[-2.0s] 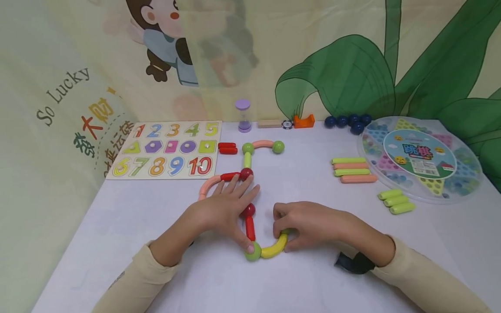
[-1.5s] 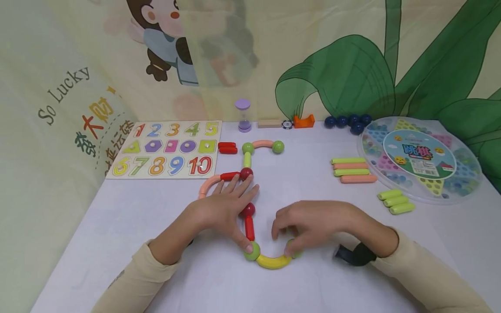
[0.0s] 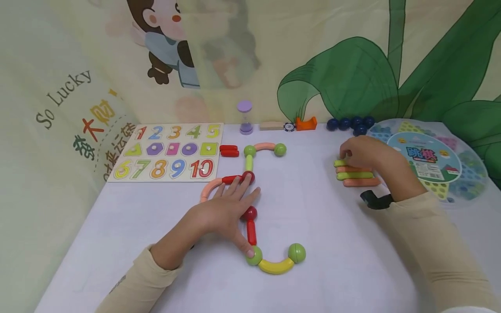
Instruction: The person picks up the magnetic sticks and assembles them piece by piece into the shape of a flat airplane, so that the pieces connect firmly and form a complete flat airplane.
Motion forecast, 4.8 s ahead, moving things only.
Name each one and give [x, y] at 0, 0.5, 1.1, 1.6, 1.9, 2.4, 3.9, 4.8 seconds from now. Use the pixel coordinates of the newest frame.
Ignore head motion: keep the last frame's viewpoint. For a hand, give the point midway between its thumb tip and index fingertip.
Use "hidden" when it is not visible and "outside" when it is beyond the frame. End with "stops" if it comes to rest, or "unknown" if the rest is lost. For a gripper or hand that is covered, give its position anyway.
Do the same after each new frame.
long lime-green magnetic stick: [348, 163] [303, 171] [282, 164] stops
long pink magnetic stick: [354, 170] [354, 170] [354, 170] [352, 170] [348, 168] [298, 201] [296, 233] [296, 233]
dark blue magnetic ball: [359, 130] [359, 130] [359, 130] [359, 130] [359, 130] [359, 130] [360, 130] [290, 183]
right hand: [341, 161] [298, 158] [284, 150] [349, 168] [343, 170] [296, 192] [359, 131] [282, 187]

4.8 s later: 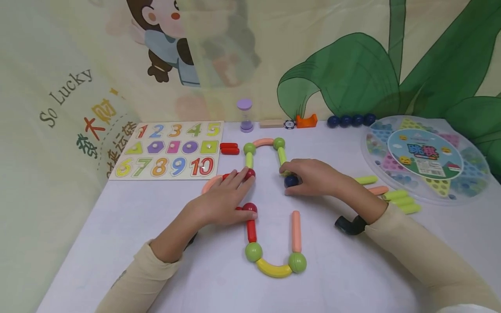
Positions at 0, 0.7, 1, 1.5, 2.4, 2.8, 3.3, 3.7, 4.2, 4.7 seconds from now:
long pink magnetic stick: [297, 231] [297, 231] [297, 231] [297, 231] [294, 239] [293, 245] stops
long lime-green magnetic stick: [362, 180] [362, 180] [362, 180] [362, 180] [362, 180] [362, 180] [358, 181] [351, 179] stops
dark blue magnetic ball: [333, 122] [333, 122] [333, 121] [316, 163] [292, 207] [293, 214] stops
right hand: [282, 185] [289, 151] [329, 119] [308, 173] [280, 216] [288, 215] [355, 181] [353, 180] [363, 169] [366, 145]

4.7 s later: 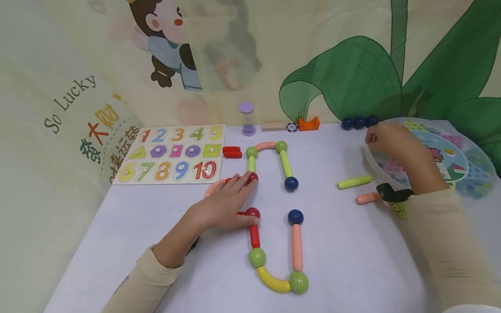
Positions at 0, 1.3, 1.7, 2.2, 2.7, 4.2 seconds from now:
short red magnetic stick: [233, 155] [233, 155] [230, 161] [265, 173] [267, 179] [267, 178]
right hand: [369, 147] [242, 154] [233, 160] [267, 177] [270, 181] [228, 156]

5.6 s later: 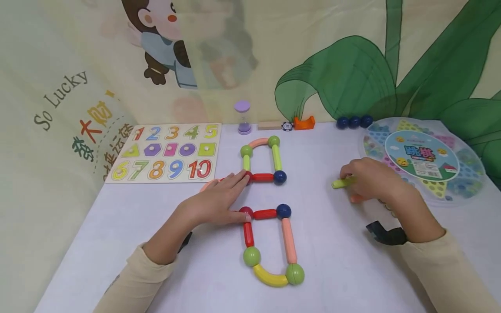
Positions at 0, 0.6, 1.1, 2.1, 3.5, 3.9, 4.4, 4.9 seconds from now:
long lime-green magnetic stick: [346, 183] [296, 179] [305, 182] stops
dark blue magnetic ball: [342, 123] [342, 123] [342, 123] [342, 123] hidden [339, 131] [324, 173] [328, 175]
right hand: [342, 185] [288, 182] [262, 219] [297, 210] [339, 128] [335, 130] [316, 184] [314, 181]

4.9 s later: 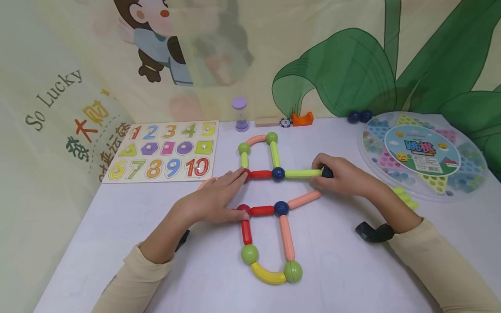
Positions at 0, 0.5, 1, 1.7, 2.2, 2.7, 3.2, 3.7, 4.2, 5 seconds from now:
dark blue magnetic ball: [327, 172] [327, 178] [327, 183] [327, 189] stops
dark blue magnetic ball: [353, 116] [353, 116] [353, 116] [353, 116] [353, 116] [353, 116] [353, 116] [353, 116] [344, 147] [353, 173]
short lime-green magnetic stick: [393, 193] [393, 193] [393, 193] [383, 188] [341, 180] stops
short lime-green magnetic stick: [398, 200] [398, 200] [398, 200] [398, 200] [395, 200] [393, 200] [338, 191] [343, 194] stops
right hand: [312, 178] [315, 196] [314, 199] [382, 191] [341, 185] [384, 202] [337, 197] [359, 134] [345, 155] [361, 117]

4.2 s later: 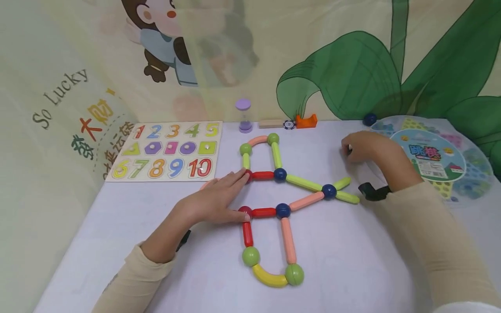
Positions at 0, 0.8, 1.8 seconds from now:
dark blue magnetic ball: [348, 150] [356, 176] [356, 176]
dark blue magnetic ball: [369, 119] [370, 119] [358, 206]
right hand: [348, 158] [365, 120] [345, 213]

